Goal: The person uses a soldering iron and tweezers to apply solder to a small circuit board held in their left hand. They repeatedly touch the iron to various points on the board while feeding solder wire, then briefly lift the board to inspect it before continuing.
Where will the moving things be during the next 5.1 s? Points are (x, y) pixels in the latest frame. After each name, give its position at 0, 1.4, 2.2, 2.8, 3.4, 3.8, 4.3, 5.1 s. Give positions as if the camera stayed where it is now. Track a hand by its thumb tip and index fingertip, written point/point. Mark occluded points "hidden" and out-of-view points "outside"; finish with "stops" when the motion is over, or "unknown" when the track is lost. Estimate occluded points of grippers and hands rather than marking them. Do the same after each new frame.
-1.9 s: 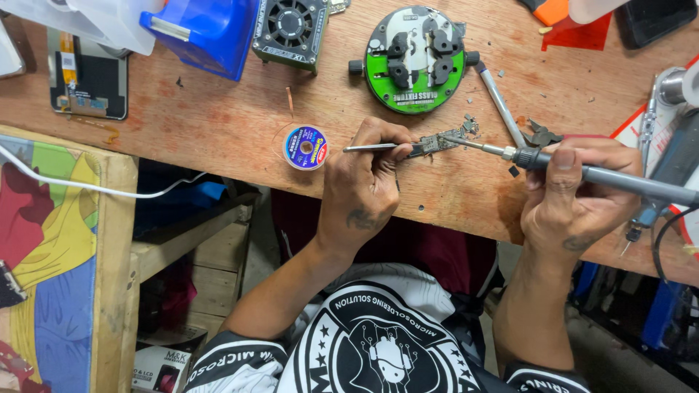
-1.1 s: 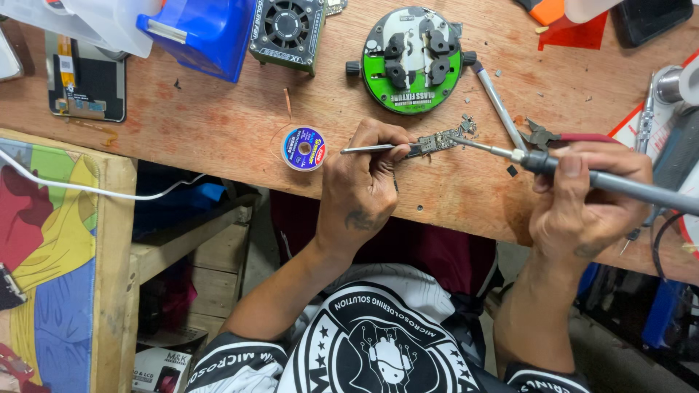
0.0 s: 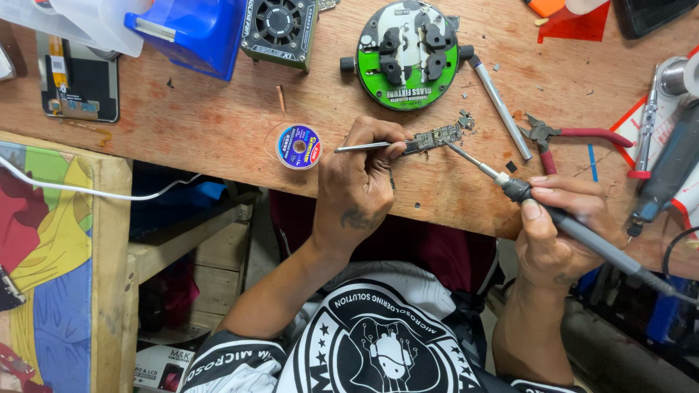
grey soldering iron: (561, 219) (555, 222) (553, 215) (552, 215) (600, 196) (589, 189) (582, 190) (576, 194)
metal tweezers: (369, 146) (375, 144) (371, 142) (374, 140) (389, 151) stops
left hand: (399, 140)/(397, 139) (405, 137)/(402, 139) (403, 136)/(398, 136) (402, 137)/(398, 137) (424, 149)/(415, 136) (418, 147)/(413, 141) stops
right hand: (533, 206)/(546, 198) (526, 197)/(538, 191) (524, 192)/(538, 186) (525, 194)/(538, 190) (573, 182)/(591, 181) (570, 165)/(586, 174) (558, 168)/(581, 177) (556, 165)/(574, 179)

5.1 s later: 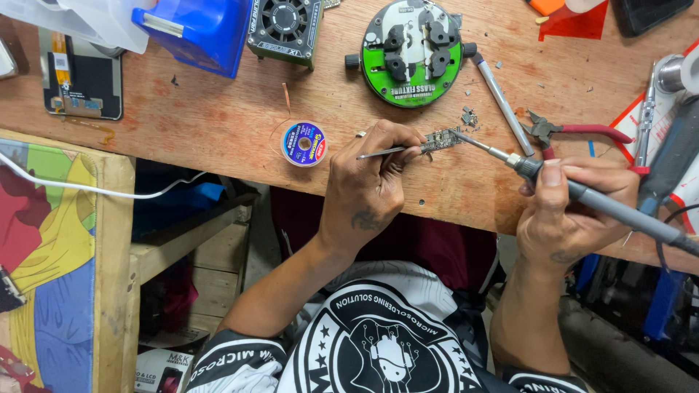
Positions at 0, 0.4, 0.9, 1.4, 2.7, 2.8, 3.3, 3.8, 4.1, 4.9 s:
grey soldering iron: (576, 191) (577, 189) (580, 187) (580, 186) (616, 191) (611, 191) (598, 184) (611, 185) (616, 181) (609, 171)
metal tweezers: (388, 151) (388, 150) (389, 150) (390, 150) (395, 145) (391, 144) (399, 142) (358, 133) (228, 41) hidden
small green and grey cooling fan: (285, 26) (285, 26) (285, 26) (285, 26) (285, 26) (285, 26) (285, 26) (285, 26) (285, 26) (368, 37)
left hand: (416, 147)/(411, 141) (416, 147)/(412, 141) (418, 148)/(413, 141) (419, 146)/(412, 141) (423, 142)/(417, 136) (421, 142)/(416, 136) (425, 141)/(417, 136) (391, 123)/(397, 119) (258, 24)/(256, 14) (373, 66)/(343, 16)
right hand: (555, 162)/(573, 176) (554, 162)/(573, 174) (557, 158)/(573, 173) (553, 158)/(576, 169) (595, 164)/(615, 175) (592, 162)/(607, 175) (570, 161)/(591, 171) (596, 163)/(607, 170) (604, 160)/(608, 169) (595, 149)/(607, 156)

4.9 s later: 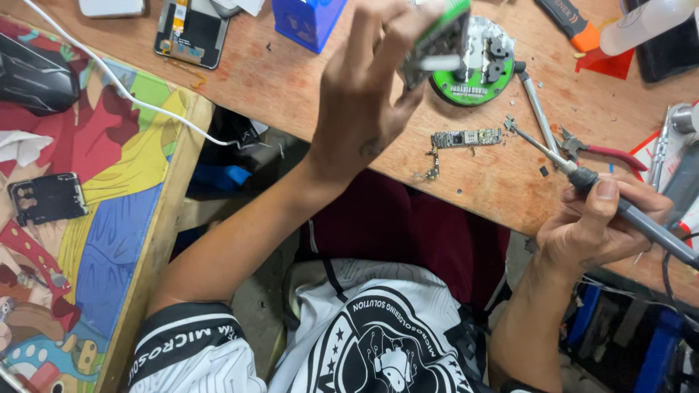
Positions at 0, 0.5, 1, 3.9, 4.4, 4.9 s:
grey soldering iron: (619, 205) (623, 205) (627, 203) (595, 214) (595, 218) (593, 225)
metal tweezers: hidden hidden hidden (622, 46) (423, 46) (406, 152)
small green and grey cooling fan: (435, 44) (412, 59) (358, 29) (587, 77) (567, 70) (567, 70)
left hand: (425, 76)/(421, 21) (438, 99)/(380, 36) (323, 59)/(378, 38) (567, 79)/(584, 44) (443, 83)/(460, 74) (435, 153)/(444, 140)
right hand: (608, 184)/(617, 193) (615, 184)/(616, 195) (620, 183)/(622, 192) (580, 191)/(587, 200) (580, 197)/(590, 203) (567, 207)/(591, 208)

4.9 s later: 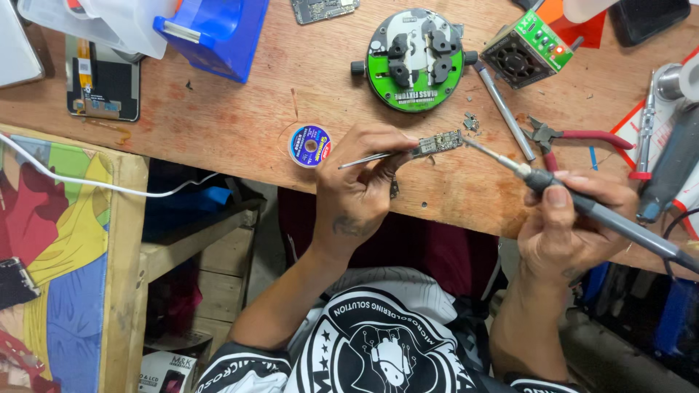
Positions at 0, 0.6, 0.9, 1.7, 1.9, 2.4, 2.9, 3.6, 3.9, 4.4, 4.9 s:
grey soldering iron: (584, 205) (585, 207) (583, 213) (576, 220) stops
metal tweezers: (371, 158) (388, 173) (390, 177) (390, 178) (390, 179) (388, 175) stops
left hand: (404, 153)/(409, 141) (404, 175)/(422, 159) (406, 176)/(424, 162) (407, 174)/(423, 163) (406, 174)/(423, 163) (408, 170)/(422, 159) (409, 169)/(422, 157) (404, 174)/(420, 159) (403, 172)/(419, 156) (402, 173)/(419, 156) (407, 168)/(420, 156)
right hand: (555, 189)/(581, 186) (558, 189)/(577, 194) (553, 195)/(579, 198) (550, 199)/(577, 200) (549, 195)/(573, 200) (542, 204)/(567, 205) (546, 198)/(574, 202) (546, 197)/(572, 202) (545, 194)/(571, 200) (547, 194)/(571, 198) (546, 190)/(571, 195)

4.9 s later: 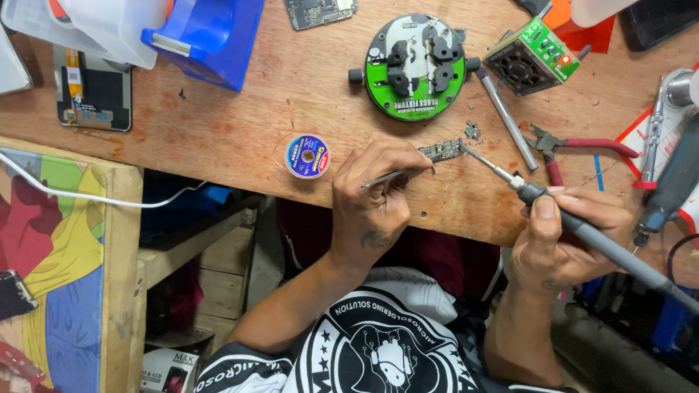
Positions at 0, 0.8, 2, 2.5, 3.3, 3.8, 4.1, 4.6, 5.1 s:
grey soldering iron: (575, 224) (571, 235) (566, 229) (565, 233) (563, 233) (568, 240) (566, 240) (567, 244) (564, 246)
right hand: (549, 195)/(573, 200) (533, 218)/(553, 220) (529, 211)/(547, 213) (529, 215)/(549, 218) (526, 215)/(542, 215) (531, 219)/(550, 222) stops

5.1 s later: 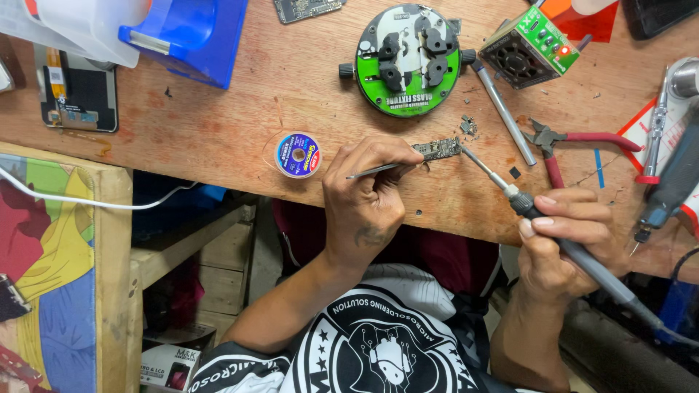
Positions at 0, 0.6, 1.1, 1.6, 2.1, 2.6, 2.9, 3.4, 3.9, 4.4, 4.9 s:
grey soldering iron: (564, 241) (560, 236) (559, 241) (582, 234) (594, 217) (590, 218) (584, 221) (584, 221) (584, 216) (586, 218) (600, 211)
metal tweezers: (375, 170) (376, 168) (378, 170) (379, 170) (377, 176) (376, 177) (376, 177) (375, 176) (378, 172) (379, 172) (389, 165)
right hand: (528, 218)/(546, 221) (525, 213)/(544, 217) (525, 213)/(543, 219) (557, 208)/(577, 208) (573, 197)/(593, 200) (567, 199)/(587, 204) (567, 199)/(583, 204) (566, 196)/(583, 203) (564, 198)/(584, 203) (568, 197)/(585, 202) (582, 192)/(599, 195)

